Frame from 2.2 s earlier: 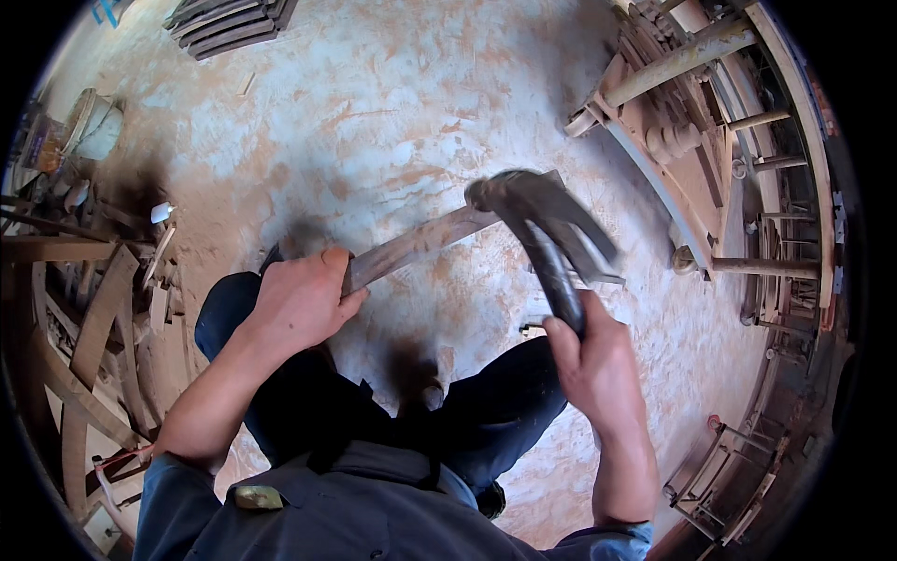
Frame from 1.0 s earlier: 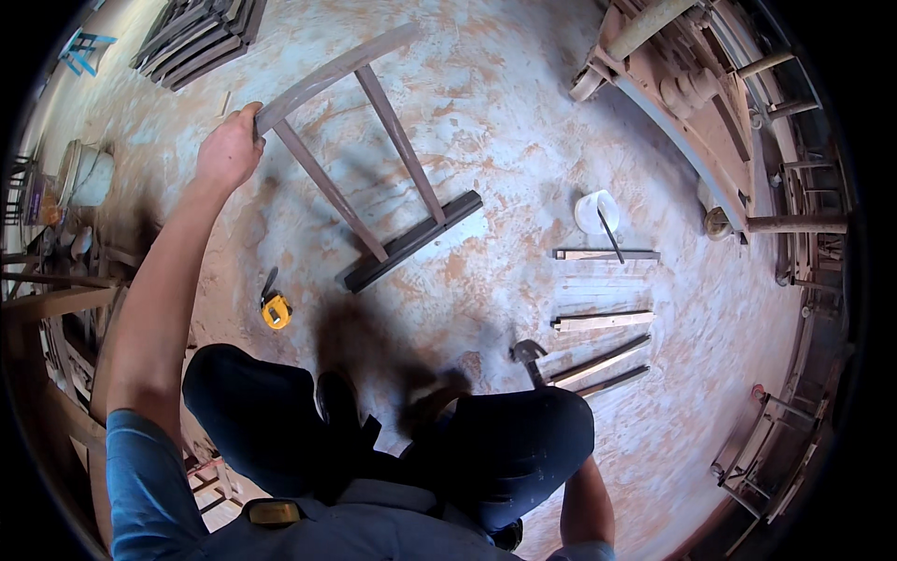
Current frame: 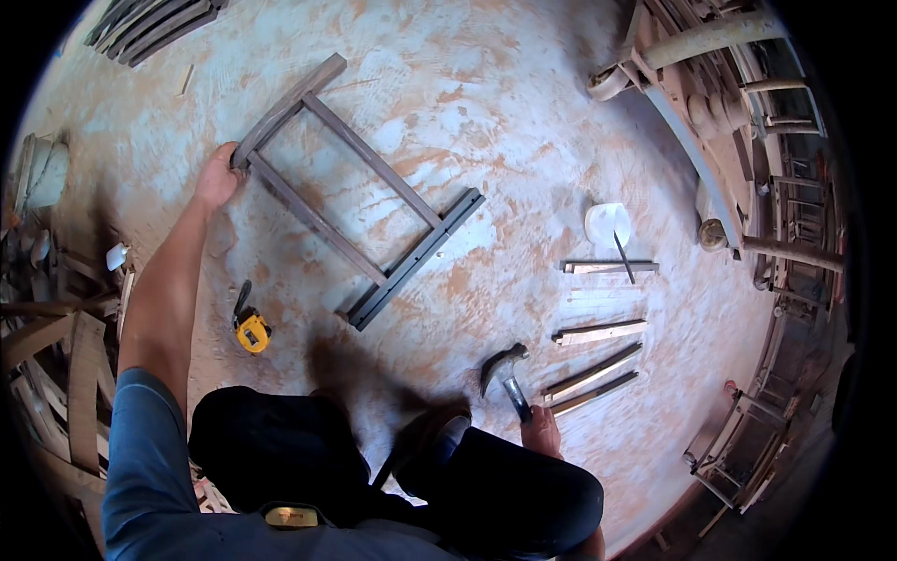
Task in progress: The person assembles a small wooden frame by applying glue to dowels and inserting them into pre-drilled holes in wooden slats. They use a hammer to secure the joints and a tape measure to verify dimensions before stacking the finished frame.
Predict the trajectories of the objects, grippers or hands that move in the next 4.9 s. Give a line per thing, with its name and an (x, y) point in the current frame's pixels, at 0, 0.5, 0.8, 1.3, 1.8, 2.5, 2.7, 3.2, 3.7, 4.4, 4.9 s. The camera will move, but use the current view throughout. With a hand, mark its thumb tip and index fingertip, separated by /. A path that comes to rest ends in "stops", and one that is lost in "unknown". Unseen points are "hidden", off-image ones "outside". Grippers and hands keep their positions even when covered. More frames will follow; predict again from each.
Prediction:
dark wooden frame: (357, 196) (349, 191) (347, 194) (348, 193) (355, 235) (346, 239) (354, 238) (359, 245) (363, 227) (400, 212) (394, 208)
yellow tape measure: (252, 332) (252, 332) (254, 333) (232, 388) (229, 374) (223, 302) (218, 295) (218, 308) stops
left hand: (236, 172)/(242, 149) (254, 197)/(241, 166) (272, 347)/(260, 312) (232, 385)/(229, 361) (214, 347)/(244, 341) (244, 302)/(225, 280) (244, 294)/(222, 274) (327, 254)/(330, 254) (338, 267)/(337, 254) (379, 265)/(358, 244) (362, 244)/(346, 237)
right hand: (522, 425)/(535, 408) (614, 405)/(615, 395) (519, 314)/(523, 295) (407, 207)/(423, 191) (393, 289)/(414, 285) (394, 275)/(415, 253) (389, 261)/(415, 246) (404, 258)/(419, 259) (425, 243)/(431, 246) (447, 220)/(447, 228) (441, 229)/(443, 236)

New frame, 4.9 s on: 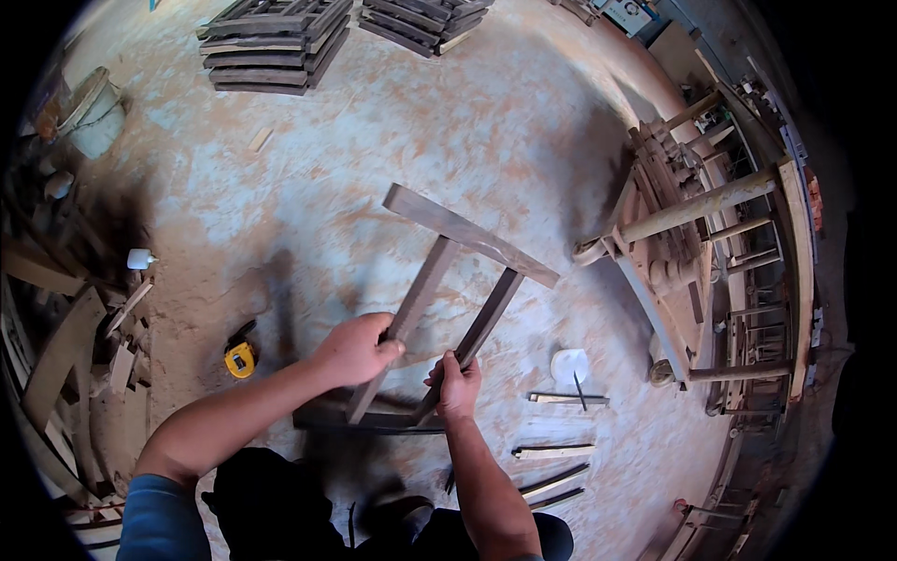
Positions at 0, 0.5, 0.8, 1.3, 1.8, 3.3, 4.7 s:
dark wooden frame: (435, 330) (383, 348) (379, 353) (358, 345) (341, 337) (315, 327) (387, 338)
left hand: (403, 348)/(387, 340) (356, 351)/(340, 347) (348, 351)/(332, 346) (328, 342)/(324, 337) (317, 335)/(320, 326) (327, 324)/(340, 313) (375, 313)/(383, 305)
right hand: (447, 351)/(446, 357) (401, 374)/(411, 380) (393, 377)/(406, 383) (370, 381)/(384, 381) (348, 393)/(370, 390) (313, 414)/(337, 391) (376, 429)/(406, 411)

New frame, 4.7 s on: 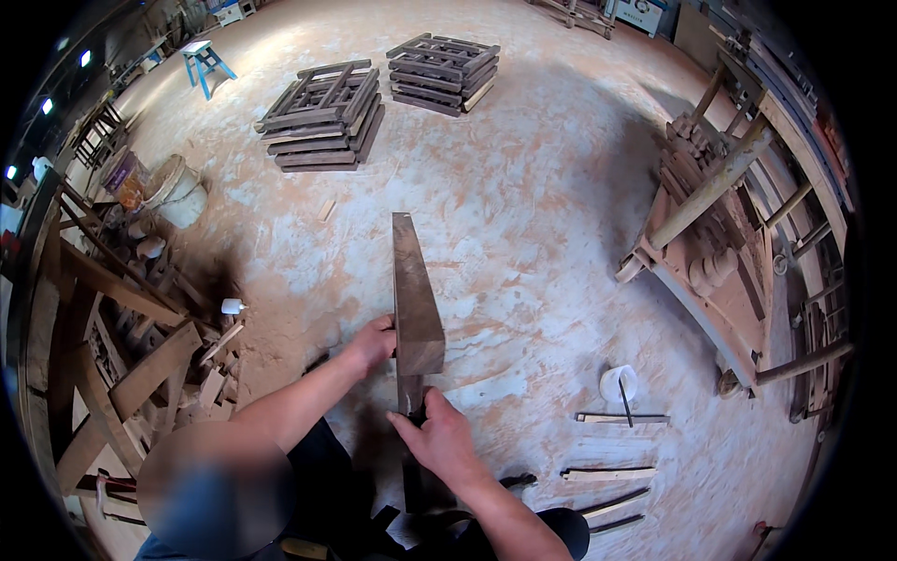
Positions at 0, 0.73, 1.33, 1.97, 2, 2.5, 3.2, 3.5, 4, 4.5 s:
dark wooden frame: (413, 351) (408, 361) (387, 350) (443, 349) (449, 349) (467, 367) (444, 382) (452, 392) (448, 387) (452, 383)
left hand: (410, 334)/(418, 330) (421, 343)/(426, 341) (415, 341)/(423, 333) (422, 341)/(424, 335) (422, 341)/(424, 335) (440, 345)/(435, 345) (421, 367)/(409, 363) (428, 376)/(421, 370) (438, 363)/(430, 358) (347, 374)/(349, 350)
right hand: (393, 414)/(421, 404) (402, 419)/(428, 406) (397, 425)/(420, 406) (468, 396)/(479, 387) (477, 389)/(485, 382) (511, 371)/(503, 369) (468, 394)/(474, 396) (466, 408)/(472, 413) (471, 401)/(477, 403) (475, 401)/(472, 405)

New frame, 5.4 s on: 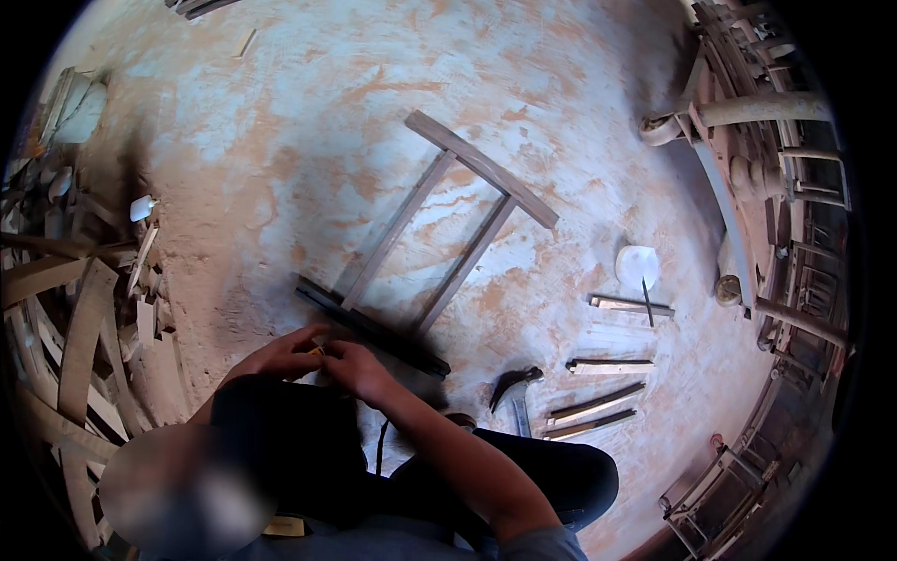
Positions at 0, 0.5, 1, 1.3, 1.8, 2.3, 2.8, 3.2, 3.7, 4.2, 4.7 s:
yellow tape measure: (317, 351) (220, 320) (243, 320) (248, 321) (249, 316) (250, 304) (254, 305) (255, 304) (254, 303) (263, 310) (252, 348)
left hand: (319, 360)/(325, 336) (235, 319)/(241, 315) (249, 318)/(251, 320) (256, 319)/(253, 320) (256, 315)/(254, 315) (262, 301)/(262, 303) (268, 302)/(268, 302) (270, 302)/(268, 301) (268, 301)/(267, 301) (271, 305)/(272, 307) (259, 320)/(262, 322)
right hand: (318, 357)/(318, 356) (492, 251)/(484, 257) (501, 240)/(492, 242) (500, 232)/(492, 237) (501, 231)/(493, 238) (499, 228)/(496, 238) (502, 229)/(498, 238) (503, 229)/(497, 239) (503, 229)/(498, 239) (514, 228)/(504, 237) (448, 272)/(469, 278)

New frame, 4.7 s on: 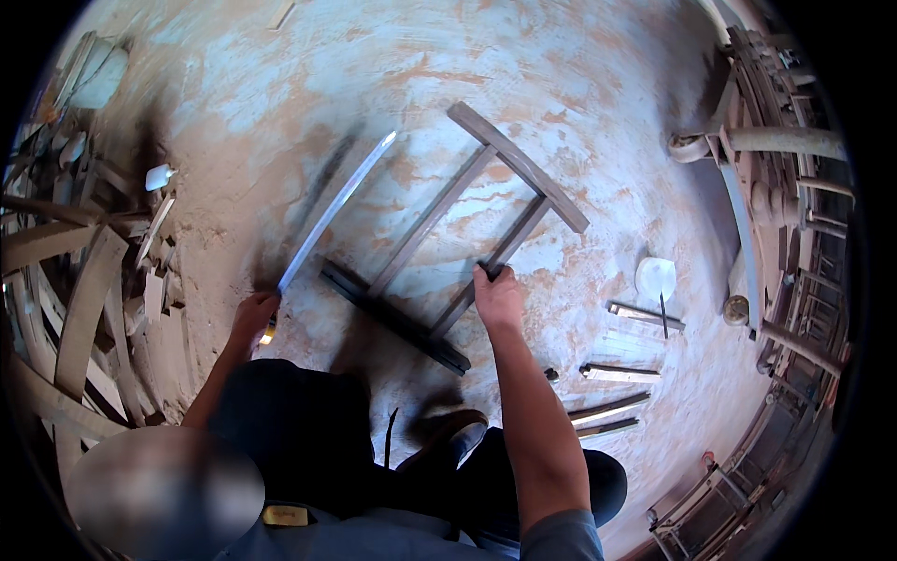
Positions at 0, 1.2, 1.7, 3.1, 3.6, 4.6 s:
dark wooden frame: (458, 244) (459, 240) (458, 239) (541, 182) (585, 235) (582, 242)
claw hammer: (551, 376) (551, 376) (551, 376) (551, 376) (534, 386) (723, 424)
yellow tape measure: (266, 328) (259, 296) hidden hidden hidden hidden
left hand: (276, 299)/(279, 301) (272, 285)/(257, 271) (408, 248)/(393, 232) (513, 284)/(533, 242) (611, 264)/(646, 184) (611, 279)/(610, 238)
right hand: (478, 268)/(496, 276) (475, 265)/(492, 281) (485, 247)/(502, 261) (572, 235)/(587, 217) (526, 396)/(525, 391) (685, 450)/(690, 430)

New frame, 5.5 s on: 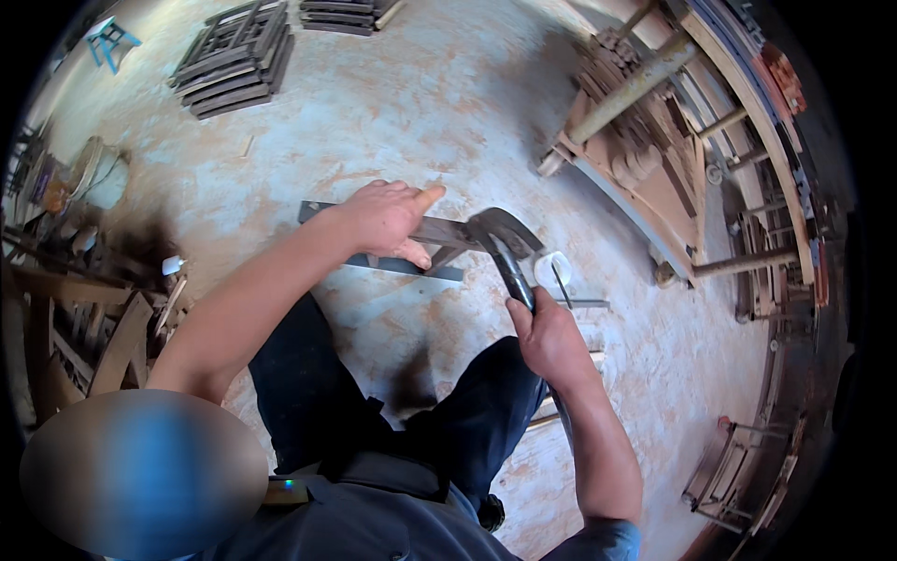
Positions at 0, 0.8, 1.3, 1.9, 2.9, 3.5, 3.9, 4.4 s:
dark wooden frame: (413, 241) (398, 238) (394, 238) (405, 243) (419, 241) (417, 240) (420, 241) (406, 245)
claw hammer: (516, 280) (432, 223) (426, 226) (419, 242) (524, 275) (549, 267) (528, 283) (515, 267)
left hand: (414, 251)/(425, 195) (340, 228)/(338, 218) (343, 229)/(341, 218) (346, 225)/(343, 214) (426, 250)/(432, 199) (416, 248)/(425, 197) (414, 248)/(423, 198) (441, 259)/(451, 214)
right hand: (513, 302)/(530, 309) (456, 275)/(473, 269) (432, 271)/(461, 272) (443, 277)/(473, 277) (519, 305)/(539, 312) (530, 301)/(550, 310) (522, 302)/(540, 314) (507, 300)/(521, 297)

